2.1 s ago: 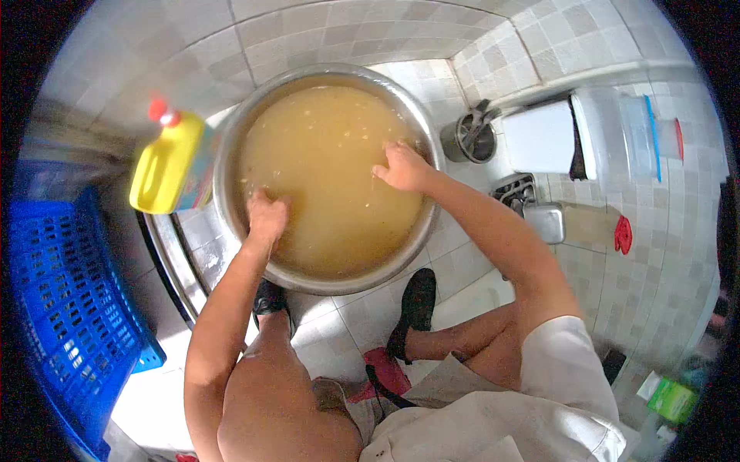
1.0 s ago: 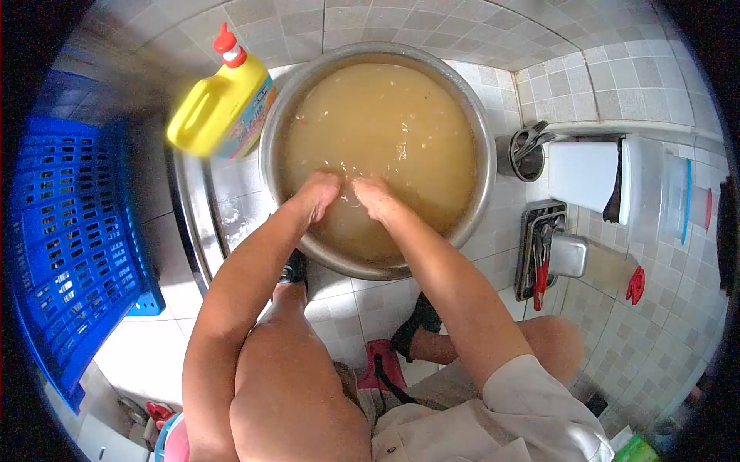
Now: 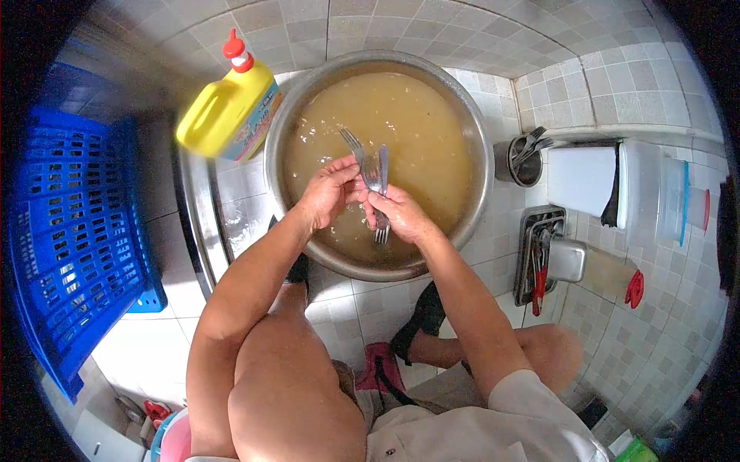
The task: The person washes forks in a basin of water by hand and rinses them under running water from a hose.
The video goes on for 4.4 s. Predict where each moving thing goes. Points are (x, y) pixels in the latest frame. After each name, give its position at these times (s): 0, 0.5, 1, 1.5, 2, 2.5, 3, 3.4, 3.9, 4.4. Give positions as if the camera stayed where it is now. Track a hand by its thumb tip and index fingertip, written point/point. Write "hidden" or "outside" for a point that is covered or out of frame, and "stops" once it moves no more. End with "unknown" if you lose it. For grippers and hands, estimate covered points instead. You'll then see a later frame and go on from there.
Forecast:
bunch of metal forks: (373, 185) (370, 197) (366, 190) (361, 188) (343, 178) (350, 187) (340, 184) (329, 182) (323, 184) (331, 178)
left hand: (356, 166)/(363, 163) (371, 187)/(374, 186) (360, 171)/(365, 180) (355, 166)/(365, 173) (347, 161)/(354, 161) (357, 177)/(360, 172) (351, 175)/(354, 170) (334, 163)/(345, 166) (328, 164)/(333, 169) (339, 167)/(342, 169)
right hand: (371, 193)/(361, 198) (368, 194)/(355, 198) (373, 190)/(365, 193) (374, 177)/(363, 181) (379, 171)/(375, 163) (383, 185)/(378, 173) (391, 179)/(396, 174) (356, 157)/(343, 167) (378, 177)/(382, 171) (383, 197)/(375, 207)

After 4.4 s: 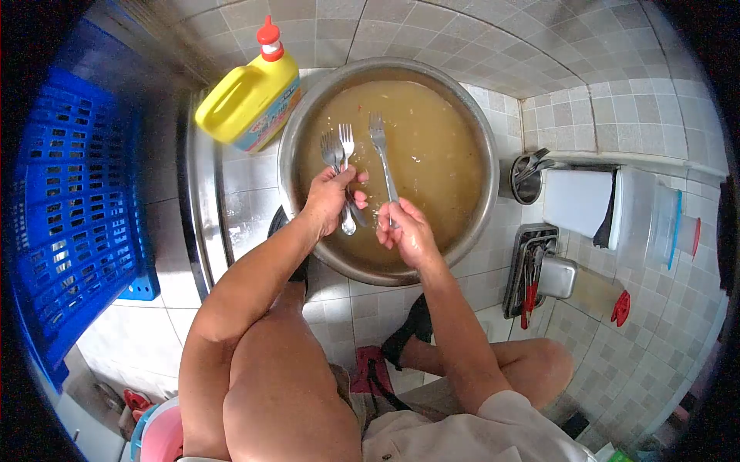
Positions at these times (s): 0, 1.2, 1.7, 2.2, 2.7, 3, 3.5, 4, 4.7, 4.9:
bunch of metal forks: (343, 179) (361, 197) (381, 188) (379, 213) (380, 209) (383, 209) (375, 208) (375, 204) (364, 188) (366, 188)
left hand: (353, 169)/(355, 171) (369, 185)/(371, 195) (379, 199)/(371, 195) (371, 164)/(378, 163) (374, 178)/(375, 167) (369, 173)/(369, 167) (373, 175)/(372, 171) (369, 169)/(371, 172) (343, 157)/(354, 163) (343, 160)/(358, 166)
right hand: (395, 203)/(386, 212) (377, 170)/(368, 180) (371, 172)/(368, 177) (370, 199)/(356, 208) (378, 193)/(364, 204) (376, 199)/(370, 198) (380, 194)/(370, 200) (379, 190)/(374, 200) (359, 214)/(367, 198) (365, 208)/(375, 199)

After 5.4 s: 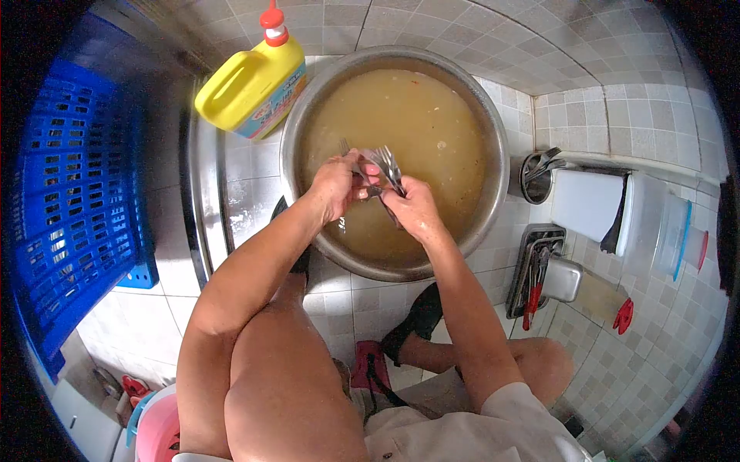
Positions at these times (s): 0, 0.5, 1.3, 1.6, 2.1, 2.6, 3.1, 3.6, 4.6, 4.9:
bunch of metal forks: (382, 179) (387, 198) (387, 184) (393, 189) (396, 194) (383, 197) (379, 193) stops
left hand: (354, 150)/(370, 159) (354, 160)/(365, 166) (369, 165)/(378, 167) (373, 169)/(382, 171) (378, 164)/(382, 170) (360, 160)/(364, 169) (369, 162)/(371, 169) (372, 164)/(370, 164) stops
right hand: (385, 196)/(385, 196) (377, 207)/(376, 199) (381, 176)/(379, 178) (388, 168)/(390, 175) (390, 170)/(383, 181) (384, 180)/(373, 185) (378, 182)/(369, 187) (375, 184)/(366, 190) (386, 183)/(368, 190) (382, 184)/(370, 193)

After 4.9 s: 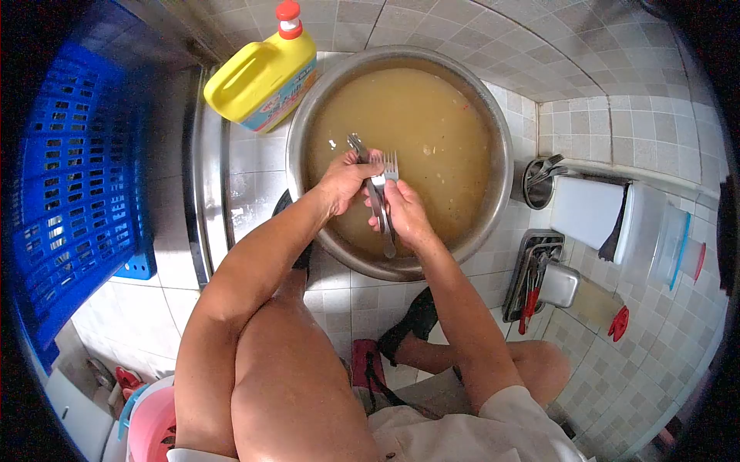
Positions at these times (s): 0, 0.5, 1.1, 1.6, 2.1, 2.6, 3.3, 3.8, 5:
bunch of metal forks: (380, 194) (379, 187) (386, 171) (397, 197) (400, 200) (398, 196) (391, 174) (383, 179) (382, 177)
left hand: (382, 163)/(380, 158) (370, 143)/(377, 158) (364, 125)/(369, 122) (386, 147)/(386, 144) (363, 123)/(361, 139) (368, 144)/(369, 151) (388, 148)/(393, 158) (385, 143)/(393, 147) (383, 143)/(389, 156)
right hand: (388, 182)/(375, 191) (363, 204)/(363, 194) (388, 189)/(386, 192) (395, 195)/(385, 207) (405, 213)/(408, 225) (387, 179)/(386, 181) (396, 175)/(381, 179) (388, 182)/(376, 186) (382, 185)/(384, 185)

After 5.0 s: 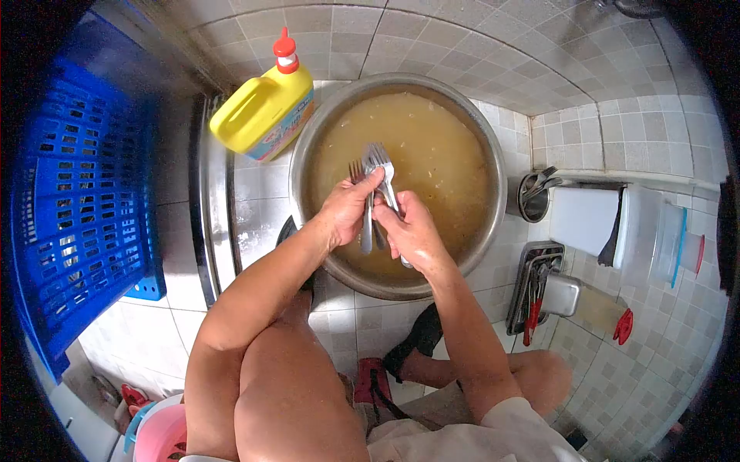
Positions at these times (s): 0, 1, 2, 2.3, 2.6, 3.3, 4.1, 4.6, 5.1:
bunch of metal forks: (379, 202) (392, 208) (380, 221) (375, 217) (380, 215) (377, 220) (400, 187) (385, 185) (386, 175)
left hand: (379, 170)/(385, 182) (357, 172)/(379, 174) (385, 193)/(393, 178) (374, 179)/(377, 173) (372, 169)/(389, 174) (384, 176)/(389, 183) (358, 170)/(359, 170) (397, 182)/(411, 184) (406, 190)/(415, 191)
right hand: (380, 210)/(382, 210) (393, 211)/(389, 210) (382, 214)/(362, 233) (393, 215)/(370, 233) (390, 216)/(373, 229) (370, 229)/(364, 240) (390, 201)/(386, 206) (399, 219)/(385, 226) (410, 198)/(389, 212)

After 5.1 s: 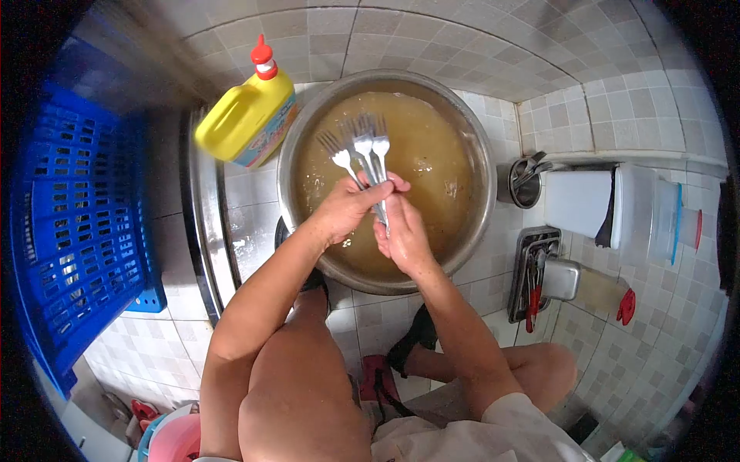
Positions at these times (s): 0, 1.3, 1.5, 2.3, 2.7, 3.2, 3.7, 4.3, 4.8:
bunch of metal forks: (370, 171) (444, 125) (469, 76) (536, 33) (531, 45) (513, 56) (469, 69) (498, 72) (509, 53)
left hand: (391, 184)/(401, 185) (467, 124)/(455, 138) (499, 70)/(484, 81) (544, 14)/(556, 30) (544, 26)/(554, 44) (532, 39)/(536, 56) (489, 57)/(490, 72) (502, 114)/(489, 120) (511, 78)/(495, 94)
right hand: (396, 191)/(376, 208) (486, 145)/(479, 131) (593, 42)/(579, 38) unknown

